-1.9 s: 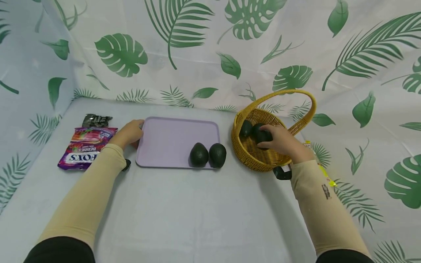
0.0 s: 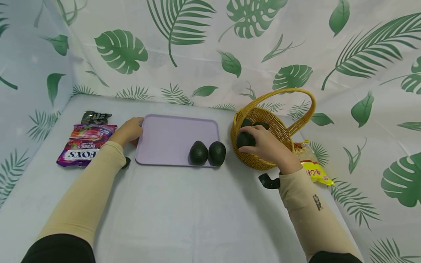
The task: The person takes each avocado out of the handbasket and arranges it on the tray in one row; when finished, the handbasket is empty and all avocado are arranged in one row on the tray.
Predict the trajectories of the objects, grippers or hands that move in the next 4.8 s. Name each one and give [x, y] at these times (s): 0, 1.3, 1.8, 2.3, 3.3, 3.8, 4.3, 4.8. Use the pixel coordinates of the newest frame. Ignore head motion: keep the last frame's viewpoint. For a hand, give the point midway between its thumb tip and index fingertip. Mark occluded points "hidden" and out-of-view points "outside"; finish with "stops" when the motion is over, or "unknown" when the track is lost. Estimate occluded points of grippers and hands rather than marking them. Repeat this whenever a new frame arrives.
dark green avocado: [246, 142] [217, 143] [197, 139] [185, 142] [181, 151] [181, 152] stops
right hand: [247, 141] [218, 141] [198, 140] [186, 142] [184, 150] stops

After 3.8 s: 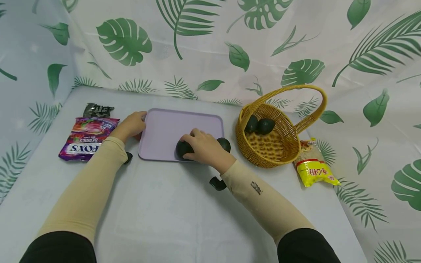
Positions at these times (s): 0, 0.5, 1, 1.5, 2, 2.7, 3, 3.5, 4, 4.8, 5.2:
right hand: [190, 149] [190, 149] [189, 148] [189, 148] [193, 144] [209, 138] [218, 136] [242, 131] [267, 125] [274, 114] [273, 118]

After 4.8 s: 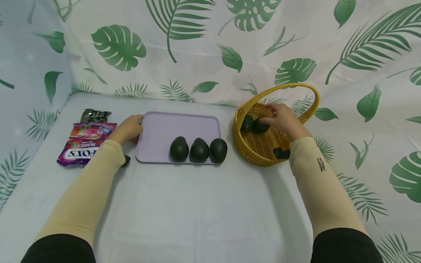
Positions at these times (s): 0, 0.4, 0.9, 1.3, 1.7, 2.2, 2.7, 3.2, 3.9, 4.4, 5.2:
right hand: [269, 113] [268, 117] [265, 121] [264, 122] [262, 123] [261, 123] [262, 124] [263, 124] [265, 121] [265, 123] [265, 132]

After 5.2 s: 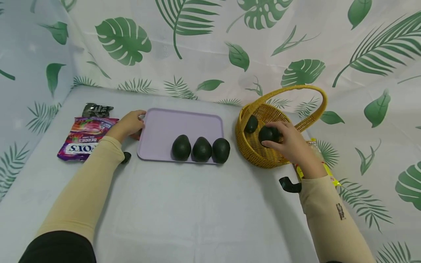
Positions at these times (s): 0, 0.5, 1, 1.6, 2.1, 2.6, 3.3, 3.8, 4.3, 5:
dark green avocado: [268, 136] [260, 143] [250, 146] [224, 143] [198, 139] [175, 135] [165, 141] [163, 146] stops
right hand: [271, 134] [262, 143] [252, 147] [225, 147] [197, 143] [176, 139] [166, 144] [165, 149] [165, 149] [168, 146]

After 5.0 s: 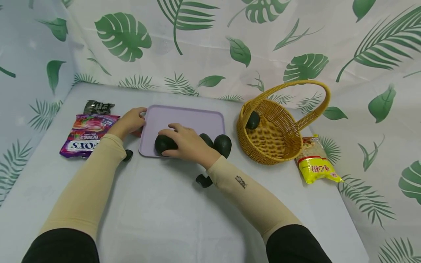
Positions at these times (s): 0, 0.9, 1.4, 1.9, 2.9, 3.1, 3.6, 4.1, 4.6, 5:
right hand: [169, 144] [186, 137] [197, 135] [210, 133] [265, 124] [268, 117] [263, 112] [255, 117] stops

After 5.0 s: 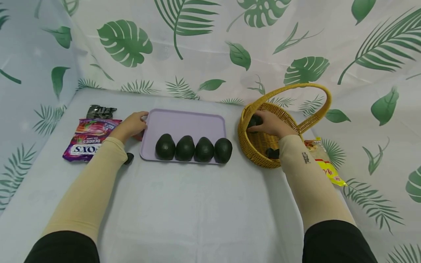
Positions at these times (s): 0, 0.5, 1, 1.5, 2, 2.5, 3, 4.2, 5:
dark green avocado: [255, 122] [260, 123] [263, 122] [264, 126] [263, 133] [250, 137] [225, 133] [146, 137] [145, 143]
right hand: [254, 122] [262, 121] [265, 121] [267, 126] [265, 133] [253, 138] [228, 135] [148, 137] [147, 144]

